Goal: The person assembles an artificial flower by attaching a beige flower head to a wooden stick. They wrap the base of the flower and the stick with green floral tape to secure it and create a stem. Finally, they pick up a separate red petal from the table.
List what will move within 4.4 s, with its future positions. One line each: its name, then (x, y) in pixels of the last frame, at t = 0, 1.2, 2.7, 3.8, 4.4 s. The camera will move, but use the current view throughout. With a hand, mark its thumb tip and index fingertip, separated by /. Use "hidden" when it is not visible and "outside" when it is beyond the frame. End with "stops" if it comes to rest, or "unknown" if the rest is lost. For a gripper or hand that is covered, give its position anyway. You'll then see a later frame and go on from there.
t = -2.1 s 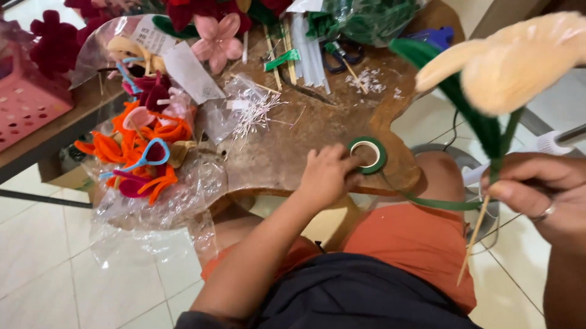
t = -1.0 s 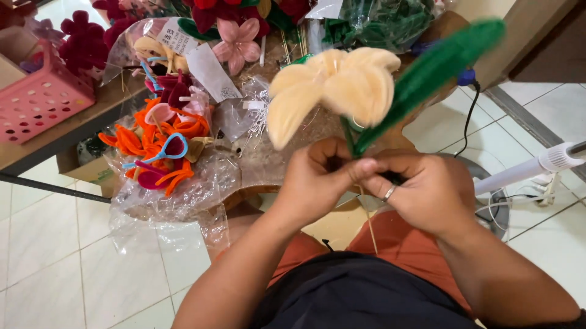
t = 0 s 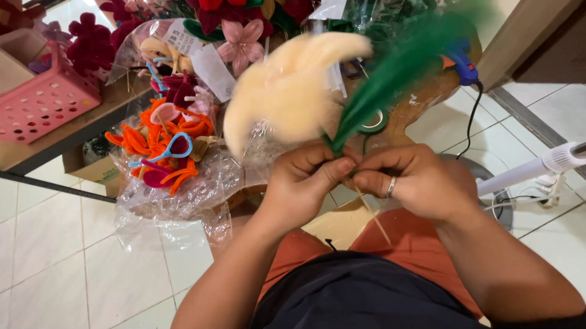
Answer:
beige artificial flower with green leaf and stem: (311, 111) (288, 101) (272, 69) (228, 54) (190, 71)
left hand: (352, 159)/(353, 162) (333, 150)/(341, 161) (334, 159)/(331, 149) (342, 169)/(340, 157) (323, 161)/(330, 151)
right hand: (354, 176)/(357, 177) (350, 176)/(355, 172) (338, 180)/(344, 175) (337, 181)/(341, 176) (335, 185)/(336, 181)

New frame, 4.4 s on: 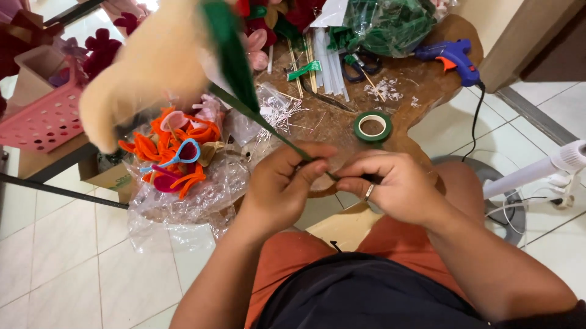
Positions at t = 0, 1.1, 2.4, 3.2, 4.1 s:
beige artificial flower with green leaf and stem: (197, 78) (234, 36) (177, 87) (265, 62) (187, 111)
left hand: (324, 160)/(331, 150) (319, 156)/(333, 135) (332, 170)/(330, 176) (348, 147)/(348, 147) (316, 172)/(322, 183)
right hand: (337, 184)/(338, 180) (340, 186)/(338, 180) (338, 176)/(336, 175) (370, 124)/(367, 120) (443, 177)/(416, 163)

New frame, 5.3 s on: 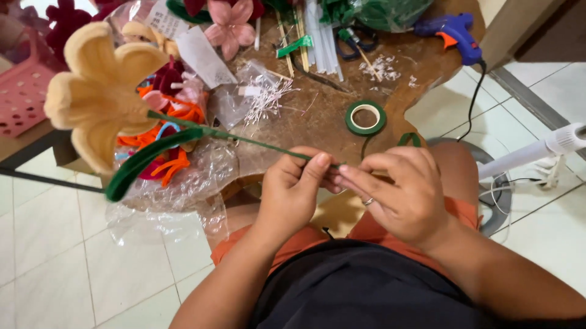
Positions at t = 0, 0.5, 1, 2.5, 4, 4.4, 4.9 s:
beige artificial flower with green leaf and stem: (142, 114) (116, 88) (131, 86) (279, 33) (408, 194) (384, 166) (399, 188)
left hand: (324, 157)/(332, 165) (338, 174)/(350, 166) (334, 176)/(346, 181) (337, 175)/(319, 183) (358, 210)/(363, 199) (334, 180)/(349, 152) (331, 183)/(342, 169)
right hand: (351, 182)/(343, 169) (356, 191)/(347, 183) (354, 198)/(340, 193) (342, 190)/(332, 184) (490, 244)/(399, 234) (389, 240)/(364, 256) (362, 211)/(330, 222)

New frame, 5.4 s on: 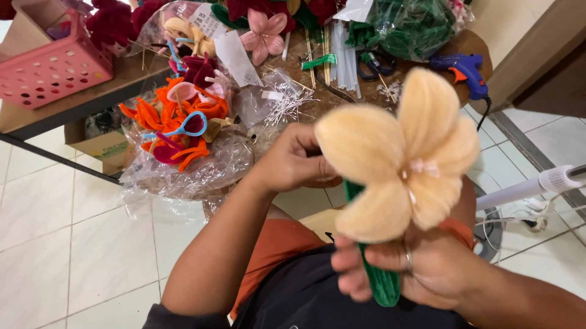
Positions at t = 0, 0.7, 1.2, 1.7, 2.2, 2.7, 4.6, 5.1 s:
beige artificial flower with green leaf and stem: (401, 178) (368, 144) (367, 143) (366, 117) (385, 113) (371, 98) outside outside
left hand: (339, 169)/(348, 164) (325, 149)/(336, 132) (323, 156)/(330, 137) (317, 153)/(319, 169) (333, 162)/(351, 164) (325, 142)/(334, 161) unknown
right hand: (368, 254)/(341, 242) (387, 293)/(348, 269) (379, 277)/(376, 276) (554, 262)/(521, 241) (523, 221)/(503, 213) (514, 206)/(495, 202) outside outside

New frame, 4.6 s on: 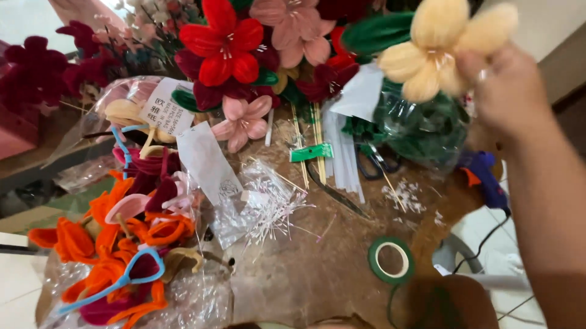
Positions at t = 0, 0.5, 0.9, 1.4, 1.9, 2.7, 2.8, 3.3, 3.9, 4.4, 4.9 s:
beige artificial flower with green leaf and stem: (435, 53) (371, 51) (367, 73) stops
light blue pipe cleaner loop: (130, 276) (130, 276) (130, 276) (130, 276) (130, 276) (139, 262) (144, 254) (100, 229) (169, 290) stops
bunch of dark red petals: (154, 169) (154, 169) (154, 169) (154, 169) (154, 169) (154, 169) (154, 169) (154, 169) (154, 169) (160, 159) (68, 160)
right hand: (460, 54)/(457, 48) (391, 27)/(392, 38) (443, 44)/(437, 35) outside outside outside outside outside outside outside outside

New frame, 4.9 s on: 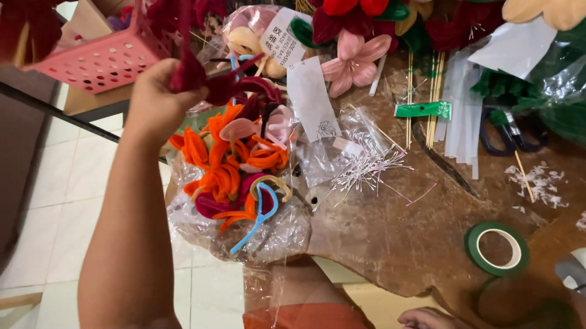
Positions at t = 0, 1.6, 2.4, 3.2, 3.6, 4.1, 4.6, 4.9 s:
bunch of dark red petals: (203, 78) (414, 234) stops
dark red petal: hidden hidden (383, 224) (444, 316) outside outside (476, 313) (481, 305)
dark red petal: hidden hidden hidden (428, 294) (439, 325) outside (439, 328) (432, 314)
left hand: (206, 94)/(202, 78) (277, 95)/(267, 89) (344, 233)/(357, 225) outside/(428, 319) outside outside outside/(425, 299) outside/(403, 270)
right hand: outside/(397, 321) (409, 320)/(409, 318) (408, 325)/(404, 316) outside/(460, 296) outside/(473, 312) outside/(475, 308) (503, 324)/(504, 297) (511, 320)/(513, 296)

